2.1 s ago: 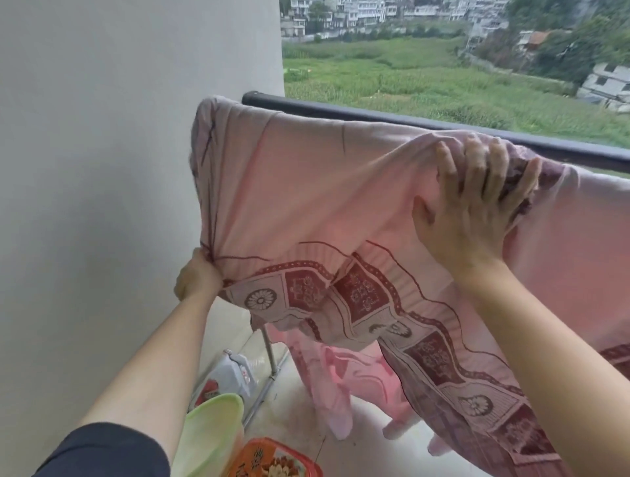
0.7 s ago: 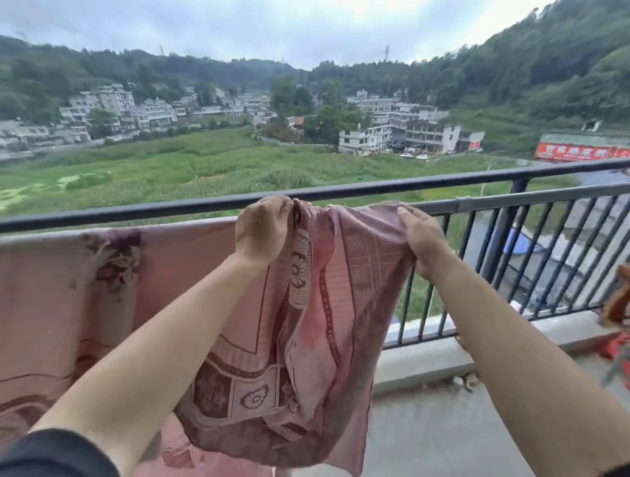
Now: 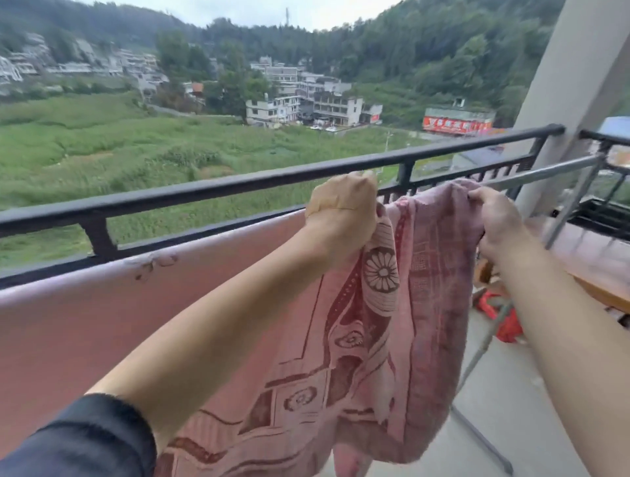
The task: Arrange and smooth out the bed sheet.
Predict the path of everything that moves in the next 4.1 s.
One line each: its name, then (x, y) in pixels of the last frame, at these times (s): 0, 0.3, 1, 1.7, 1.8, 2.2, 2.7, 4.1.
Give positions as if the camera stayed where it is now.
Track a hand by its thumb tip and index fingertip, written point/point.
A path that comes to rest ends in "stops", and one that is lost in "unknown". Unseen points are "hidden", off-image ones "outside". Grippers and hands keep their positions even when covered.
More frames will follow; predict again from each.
pink patterned bed sheet: (285, 334) (340, 332) (482, 282) (519, 250) (523, 246) (549, 248) (571, 263) (422, 282)
left hand: (372, 191)/(365, 193) (446, 177)/(451, 173) (570, 158)/(539, 160) (566, 150)/(556, 158) (565, 150)/(555, 156) (562, 150)/(555, 155) (610, 185)/(601, 179) (466, 290)/(433, 306)
right hand: (467, 197)/(450, 191) (519, 190)/(505, 189) (610, 179)/(585, 191) (584, 160)/(578, 170) (585, 162)/(574, 169) (601, 143)/(592, 163) (611, 184)/(604, 176) (526, 288)/(509, 270)

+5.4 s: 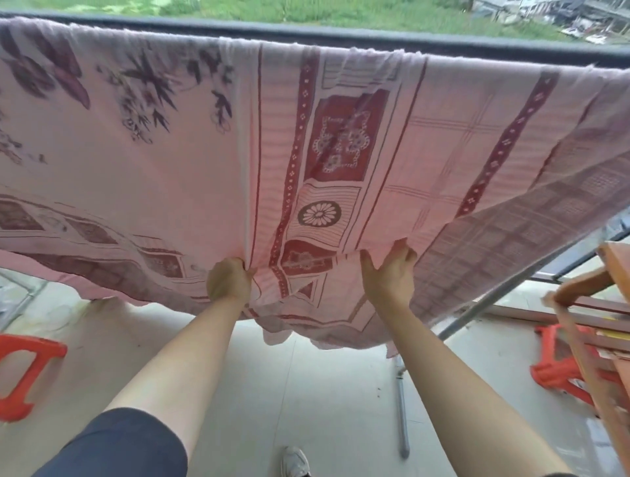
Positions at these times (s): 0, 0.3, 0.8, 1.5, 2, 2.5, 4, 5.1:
pink patterned bed sheet: (276, 182) (294, 190) (306, 200) (390, 261) (364, 249) (323, 234) (23, 145) outside
left hand: (255, 268)/(242, 276) (251, 269)/(239, 277) (243, 275)/(239, 273) (601, 49)/(549, 39) (455, 49)/(386, 76) (425, 44)/(395, 43) outside outside
right hand: (364, 250)/(399, 239) (532, 223)/(563, 225) (575, 304)/(571, 307) outside outside outside outside outside

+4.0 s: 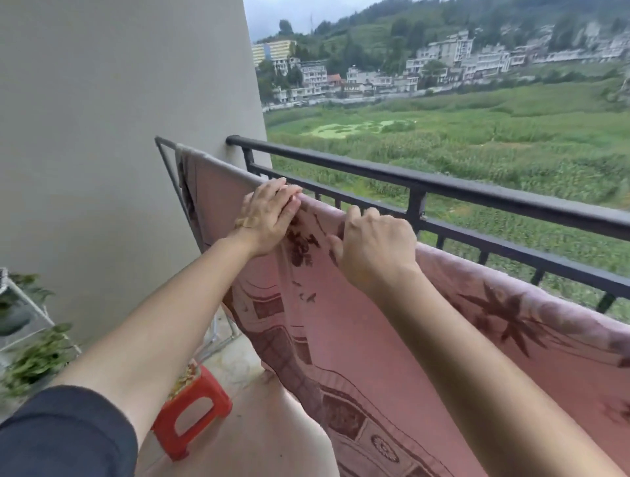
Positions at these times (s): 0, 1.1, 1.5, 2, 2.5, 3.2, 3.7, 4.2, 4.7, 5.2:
pink patterned bed sheet: (364, 339) (218, 227) (210, 216) (169, 209) (184, 234) (187, 210) (185, 206) (200, 212) (185, 207) (186, 207)
left hand: (297, 200)/(298, 189) (174, 155)/(184, 165) (167, 153)/(171, 162) (109, 150)/(109, 164) (121, 246)/(115, 248) (158, 141)/(167, 150) (159, 167)/(156, 172) (160, 190)/(162, 190) (154, 136)/(154, 142) (142, 137)/(146, 139)
right hand: (329, 231)/(355, 219) (190, 163)/(206, 152) (183, 161)/(187, 147) (166, 146)/(178, 148) (176, 177)/(177, 150) (167, 144)/(188, 150) (168, 146)/(188, 148) (177, 166)/(184, 142) (187, 169)/(185, 144) (186, 158)/(194, 144)

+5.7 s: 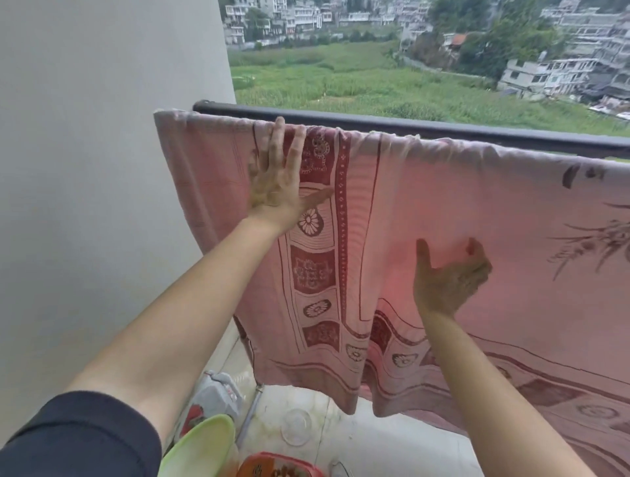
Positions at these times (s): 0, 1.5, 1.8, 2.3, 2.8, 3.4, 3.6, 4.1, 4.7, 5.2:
pink patterned bed sheet: (404, 261) (411, 257) (413, 265) (418, 264) (424, 267) (552, 312) outside stops
left hand: (334, 190)/(296, 134) (310, 259)/(310, 269) (310, 278)/(311, 288) (207, 126)/(194, 145) (210, 105)/(198, 122) (470, 144)/(439, 145) (628, 178)/(586, 154) outside outside unknown
right hand: (423, 239)/(467, 239) (423, 289)/(431, 301) (417, 307)/(427, 312) (526, 207)/(598, 195) (577, 138)/(578, 169) outside outside outside unknown

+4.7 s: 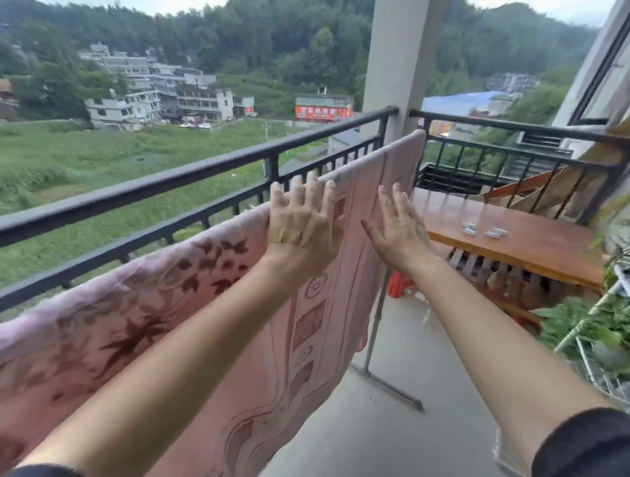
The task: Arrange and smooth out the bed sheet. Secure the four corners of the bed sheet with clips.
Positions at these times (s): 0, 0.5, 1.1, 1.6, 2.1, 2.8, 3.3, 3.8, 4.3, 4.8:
pink patterned bed sheet: (251, 339) (251, 339) (251, 339) (251, 339) (251, 339) (251, 339) (251, 339) (263, 315) (270, 323) (289, 312)
white plastic clip: (470, 232) (470, 232) (470, 232) (470, 232) (470, 232) (449, 199) (423, 195) (397, 198) hidden hidden
left hand: (340, 216)/(326, 180) (452, 205)/(450, 186) (487, 202)/(478, 191) (470, 202)/(463, 196) (454, 228)/(446, 228) (434, 208)/(422, 206) (417, 204)/(417, 204) (400, 208)/(403, 213) (414, 215)/(416, 215) (415, 203)/(415, 201)
right hand: (365, 217)/(383, 186) (499, 224)/(518, 205) (526, 221)/(538, 210) (502, 214)/(507, 210) (465, 227)/(468, 224) (450, 197)/(449, 199) (427, 196)/(423, 195) (394, 193)/(395, 197) (398, 214)/(379, 215) (390, 208)/(391, 212)

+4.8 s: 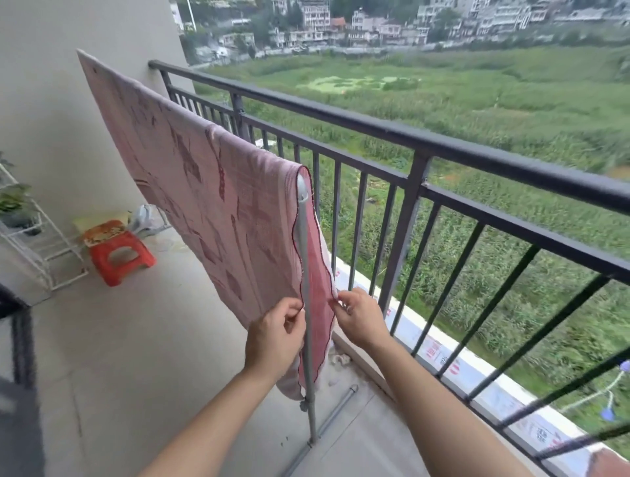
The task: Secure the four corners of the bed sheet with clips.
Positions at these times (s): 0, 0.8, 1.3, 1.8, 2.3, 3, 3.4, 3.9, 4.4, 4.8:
pink patterned bed sheet: (217, 207) (214, 199) (210, 196) (206, 192) (208, 192) (205, 192) (206, 191) (202, 191) (199, 191) (261, 251)
white plastic clip: hidden hidden (380, 298) (347, 259) (321, 254) (324, 259) (330, 263) (323, 258) (329, 262) (306, 261)
left hand: (301, 313)/(300, 309) (305, 295)/(297, 310) (306, 293)/(299, 307) (308, 308)/(305, 308) (310, 296)/(306, 305) (308, 308)/(305, 297) (307, 302)/(303, 309) (312, 295)/(305, 309) (315, 305)/(304, 322) (375, 364)/(371, 358)
right hand: (331, 298)/(336, 310) (323, 318)/(325, 320) (394, 273)/(385, 309) (339, 261)/(353, 289) (319, 255)/(344, 285) (311, 268)/(321, 261) (323, 271)/(344, 294) (316, 264)/(341, 289) (331, 275)/(335, 267) (462, 396)/(478, 383)

